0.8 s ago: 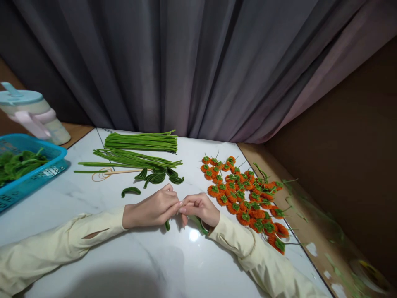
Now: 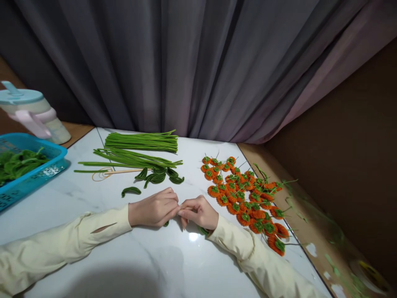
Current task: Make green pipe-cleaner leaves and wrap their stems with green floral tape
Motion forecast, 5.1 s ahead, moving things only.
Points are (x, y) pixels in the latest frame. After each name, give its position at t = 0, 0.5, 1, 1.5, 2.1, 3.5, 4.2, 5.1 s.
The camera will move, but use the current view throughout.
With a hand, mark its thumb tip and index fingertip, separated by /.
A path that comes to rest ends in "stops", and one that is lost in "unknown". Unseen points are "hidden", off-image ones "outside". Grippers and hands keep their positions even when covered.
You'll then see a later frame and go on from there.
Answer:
green pipe-cleaner leaf: (166, 223) (165, 230) (168, 225) (171, 212) (170, 210) (171, 213) (171, 219) (171, 195)
left hand: (178, 207)/(172, 217) (182, 208)/(170, 223) (186, 203)/(176, 220) (185, 192)/(179, 211) (186, 193)/(179, 201) (187, 196)/(180, 209) (181, 205)/(174, 212) (183, 181)/(182, 190)
right hand: (178, 212)/(176, 218) (181, 215)/(179, 220) (183, 210)/(182, 216) (184, 200)/(184, 209) (185, 199)/(183, 206) (184, 201)/(183, 208) (182, 205)/(184, 214) (185, 193)/(178, 196)

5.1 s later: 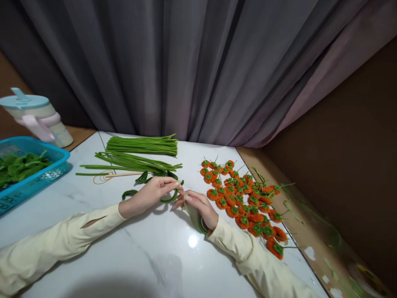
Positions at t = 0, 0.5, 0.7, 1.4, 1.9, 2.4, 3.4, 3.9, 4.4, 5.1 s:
green pipe-cleaner leaf: (171, 197) (181, 204) (186, 200) (184, 209) (182, 208) (156, 209) hidden hidden hidden hidden
green pipe-cleaner leaf: (130, 193) (130, 193) (130, 193) (130, 193) (130, 193) (130, 193) (130, 193) (134, 189) (149, 210) (168, 195)
green floral tape roll: (203, 225) (204, 226) (204, 226) (204, 227) (214, 220) (207, 223) (204, 230) (206, 233) (209, 237) (203, 229)
left hand: (182, 184)/(181, 193) (182, 192)/(190, 190) (180, 192)/(189, 184) (178, 191)/(177, 198) (179, 197)/(175, 207) (151, 199)/(147, 208) (13, 191)/outside (130, 194)/(137, 187) (148, 213)/(160, 208) (172, 201)/(173, 206)
right hand: (185, 196)/(177, 199) (187, 197)/(180, 203) (190, 194)/(187, 200) (185, 202)/(185, 207) (187, 206)/(184, 214) (177, 210)/(169, 206) (189, 194)/(186, 197) (184, 222)/(185, 221) (190, 219)/(193, 200) (190, 204)/(194, 197)

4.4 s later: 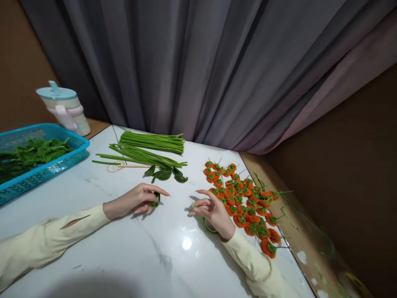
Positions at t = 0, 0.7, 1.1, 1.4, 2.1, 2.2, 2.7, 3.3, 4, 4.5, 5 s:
green pipe-cleaner leaf: (156, 199) (175, 187) (186, 192) (187, 200) (186, 205) (186, 206) (183, 200) (188, 201) (188, 202) (189, 203) (185, 202)
green floral tape roll: (210, 225) (205, 218) (207, 215) (206, 215) (202, 216) (202, 216) (202, 216) (202, 215) (203, 216) stops
left hand: (158, 199)/(168, 197) (180, 190)/(180, 196) (186, 194)/(182, 199) (189, 203)/(181, 203) (186, 204)/(185, 204) (184, 203)/(185, 205) (184, 200)/(190, 202) (181, 199)/(188, 201) (181, 197)/(187, 200) (182, 197)/(190, 198) (187, 195)/(187, 201)
right hand: (195, 208)/(197, 193) (196, 195)/(199, 191) (196, 195)/(197, 191) (195, 196)/(196, 194) (190, 199)/(192, 197) (189, 199)/(191, 198) (191, 197)/(191, 200) (192, 198)/(191, 196) (192, 198)/(192, 199) (194, 198)/(194, 199) (193, 202)/(194, 201)

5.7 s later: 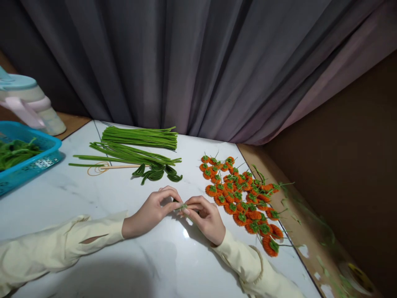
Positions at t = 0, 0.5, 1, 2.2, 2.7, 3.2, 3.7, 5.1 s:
green pipe-cleaner leaf: (179, 205) (177, 206) (176, 204) (183, 214) (177, 222) (175, 216) (172, 216) (182, 221)
green floral tape roll: (201, 227) (200, 227) (200, 228) (201, 227) (199, 226) (201, 218) hidden hidden
left hand: (182, 201)/(180, 206) (178, 201)/(179, 207) (183, 205)/(180, 210) (183, 211)/(189, 208) (184, 213)/(183, 211) (184, 211)/(180, 214) (182, 213)/(179, 217) (184, 208)/(185, 208)
right hand: (184, 209)/(186, 206) (183, 212)/(185, 209) (183, 214)/(186, 210) (186, 208)/(190, 208) (186, 213)/(188, 214) (184, 214)/(185, 215) (184, 217)/(181, 222) (187, 210)/(184, 211)

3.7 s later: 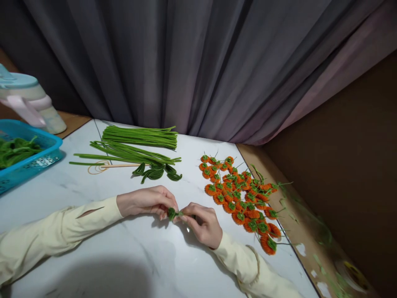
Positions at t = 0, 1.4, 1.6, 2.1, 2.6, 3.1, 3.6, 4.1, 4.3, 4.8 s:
green pipe-cleaner leaf: (171, 214) (180, 219) (181, 221) (179, 208) (180, 208) (177, 203) (178, 206) stops
green floral tape roll: hidden hidden hidden (200, 216) (200, 229) stops
left hand: (181, 211)/(178, 215) (182, 206)/(184, 206) (183, 209)/(181, 209) (176, 211)/(181, 210) (174, 205)/(182, 208) (179, 203)/(180, 204) (182, 203)/(182, 204) (181, 201)/(178, 206) stops
right hand: (183, 215)/(180, 219) (186, 208)/(183, 209) (187, 209)/(183, 212) (183, 210)/(182, 210) (183, 212)/(182, 208) (184, 209)/(185, 205) (186, 207)/(189, 204) (184, 210)/(186, 209) stops

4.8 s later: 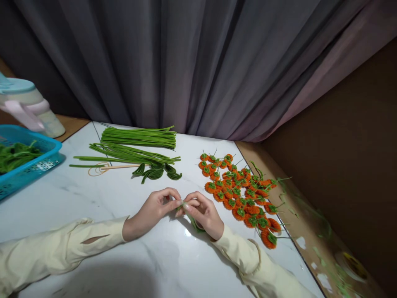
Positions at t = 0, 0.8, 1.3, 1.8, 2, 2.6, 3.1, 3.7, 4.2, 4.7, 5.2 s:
green pipe-cleaner leaf: (178, 204) (178, 211) (178, 210) (182, 201) (180, 206) (172, 226) (171, 223) (170, 210) (176, 197) stops
green floral tape roll: (199, 225) hidden hidden (199, 224) (199, 224) (198, 220) (205, 210) (205, 211) (204, 210) (199, 224) (198, 225)
left hand: (184, 200)/(179, 205) (186, 203)/(180, 206) (187, 203)/(182, 206) (185, 204)/(184, 200) (182, 204)/(185, 201) (178, 213)/(177, 214) (176, 216)/(176, 217) (176, 208)/(172, 215) (173, 206)/(175, 216) (176, 198)/(180, 205) (181, 198)/(180, 204)
right hand: (187, 206)/(186, 205) (185, 210)/(186, 205) (185, 209)/(184, 210) (188, 204)/(188, 204) (187, 204)/(188, 204) (185, 215)/(181, 217) (185, 216)/(179, 217) (184, 219)/(176, 220) (183, 216)/(177, 218) (186, 207)/(185, 209) (186, 207)/(186, 204)

